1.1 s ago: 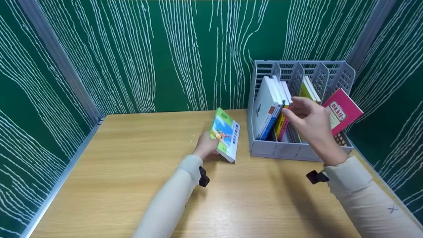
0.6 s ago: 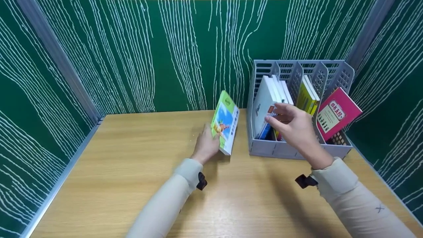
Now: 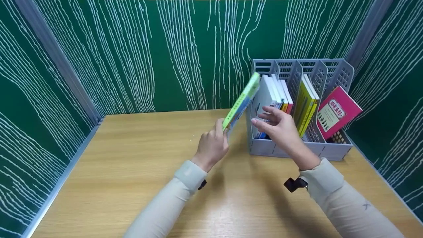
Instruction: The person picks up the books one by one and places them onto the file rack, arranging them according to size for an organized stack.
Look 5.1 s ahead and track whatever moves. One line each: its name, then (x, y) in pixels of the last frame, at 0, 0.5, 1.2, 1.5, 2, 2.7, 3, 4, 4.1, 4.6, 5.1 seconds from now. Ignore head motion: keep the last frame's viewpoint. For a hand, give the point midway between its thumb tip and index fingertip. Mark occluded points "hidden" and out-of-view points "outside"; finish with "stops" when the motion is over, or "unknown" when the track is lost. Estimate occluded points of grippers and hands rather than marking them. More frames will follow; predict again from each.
green book with cartoon cover: (241, 103) (262, 110) (266, 111) (285, 106) (325, 93) (366, 81) (366, 85) (336, 108) (335, 108) stops
left hand: (235, 125) (244, 129) (251, 131) (251, 126) (252, 131) (262, 139) (264, 138) stops
right hand: (267, 112) (266, 110) (280, 109) (299, 103) (343, 93) (384, 87) (379, 90) (348, 111) (345, 111) (340, 116) (341, 118)

